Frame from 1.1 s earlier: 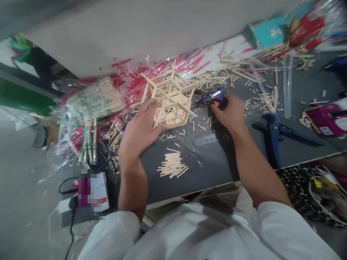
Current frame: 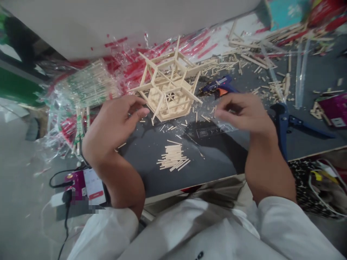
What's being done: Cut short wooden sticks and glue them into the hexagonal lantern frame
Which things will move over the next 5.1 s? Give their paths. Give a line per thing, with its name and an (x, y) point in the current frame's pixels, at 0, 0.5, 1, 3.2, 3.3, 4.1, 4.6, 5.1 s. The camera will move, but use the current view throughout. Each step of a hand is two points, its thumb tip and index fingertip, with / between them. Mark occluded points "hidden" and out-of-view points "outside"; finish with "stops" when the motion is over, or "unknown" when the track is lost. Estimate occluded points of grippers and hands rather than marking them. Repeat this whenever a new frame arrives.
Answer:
blue hot glue gun: (220, 85) (220, 85) (220, 85) (220, 85) (220, 85) (249, 60) (198, 51) (185, 64)
short wooden stick: (173, 142) (169, 142) (175, 126) (194, 123) (189, 118) (142, 77) stops
left hand: (145, 111)/(147, 109) (139, 107)/(144, 113) (156, 110)/(159, 108) unknown
right hand: (209, 116)/(214, 118) (174, 145)/(176, 146) (175, 132)/(181, 135) (200, 128)/(199, 133) (208, 109)/(213, 112) (234, 80)/(252, 73) (202, 72)/(211, 56) (191, 79)/(194, 74)

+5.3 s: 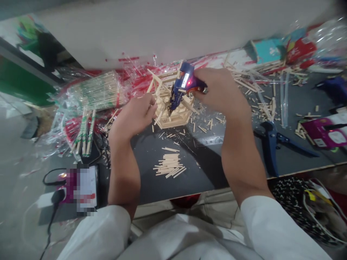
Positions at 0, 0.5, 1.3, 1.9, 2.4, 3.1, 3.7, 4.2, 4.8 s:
blue hot glue gun: (185, 82) (189, 78) (188, 78) (191, 69) (191, 70) (193, 64) (225, 100) (225, 105) (225, 105)
short wooden stick: (151, 86) (150, 86) (150, 86) (150, 86) (149, 89) (149, 89) (154, 105) (164, 113) (177, 124)
left hand: (154, 109)/(155, 111) (154, 107)/(156, 109) (153, 108)/(156, 109) (153, 109)/(155, 110) (150, 108)/(151, 109) (148, 113)/(147, 118) (159, 116)/(162, 108) (169, 114)/(171, 115) (176, 118)/(177, 120)
right hand: (188, 92)/(191, 89) (192, 91)/(199, 87) (193, 92)/(198, 85) (196, 83)/(195, 76) (197, 84)/(196, 76) (196, 79)/(195, 69) (223, 107)/(235, 106) unknown

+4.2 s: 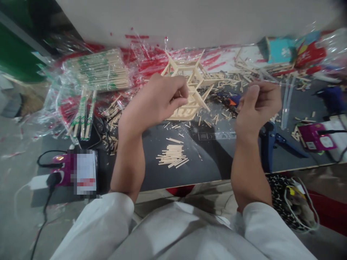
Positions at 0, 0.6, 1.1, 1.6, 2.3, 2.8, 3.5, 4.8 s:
short wooden stick: (179, 100) (191, 112) (180, 102) (179, 101) (179, 102) (178, 103) (177, 100) (178, 100)
left hand: (184, 101)/(185, 102) (192, 106)/(192, 108) (176, 90)/(178, 86) (173, 94)/(179, 92) (175, 94)/(179, 95) (178, 92)/(178, 94) (174, 88)/(176, 92) (174, 93)/(177, 92)

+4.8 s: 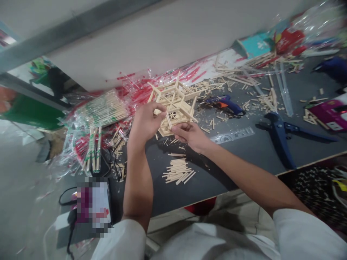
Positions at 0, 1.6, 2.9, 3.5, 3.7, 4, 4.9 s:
blue hot glue gun: (226, 103) (222, 102) (232, 92) (227, 90) (213, 79) (188, 75) (178, 92)
right hand: (168, 129)/(173, 133) (228, 106)/(232, 100) (218, 99)/(226, 93) (211, 100)/(220, 96) (203, 94)/(209, 87) (188, 90)/(194, 80) (183, 100)/(182, 94)

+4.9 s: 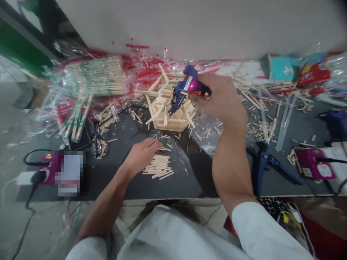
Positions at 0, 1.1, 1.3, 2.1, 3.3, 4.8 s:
blue hot glue gun: (187, 87) (200, 72) (199, 72) (198, 73) (243, 101) (235, 117)
short wooden stick: (165, 149) (165, 145) (166, 143) (166, 143) (167, 142) (167, 114)
left hand: (153, 146)/(159, 148) (159, 146)/(161, 147) (159, 146)/(161, 145) (160, 146)/(161, 145) (164, 150)/(162, 155) (167, 124)/(165, 131)
right hand: (188, 97)/(190, 91) (202, 90)/(202, 79) (202, 89)/(201, 75) (202, 87)/(198, 75) (231, 114)/(241, 113) (172, 107)/(170, 103)

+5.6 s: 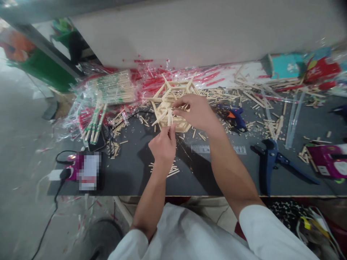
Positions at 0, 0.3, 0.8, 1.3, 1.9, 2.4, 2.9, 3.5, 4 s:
left hand: (172, 126)/(170, 132) (172, 125)/(170, 133) (172, 123)/(169, 135) (173, 126)/(168, 126) (173, 126)/(169, 122) (172, 126)/(172, 121) (172, 126)/(169, 122) (156, 148)/(157, 144) (162, 148)/(165, 149)
right hand: (173, 112)/(171, 110) (173, 113)/(172, 111) (172, 112)/(171, 111) (171, 112)/(171, 110) (171, 112)/(170, 111) (172, 110)/(171, 110) (171, 108)/(171, 110) (199, 99)/(197, 104) (213, 148)/(211, 148)

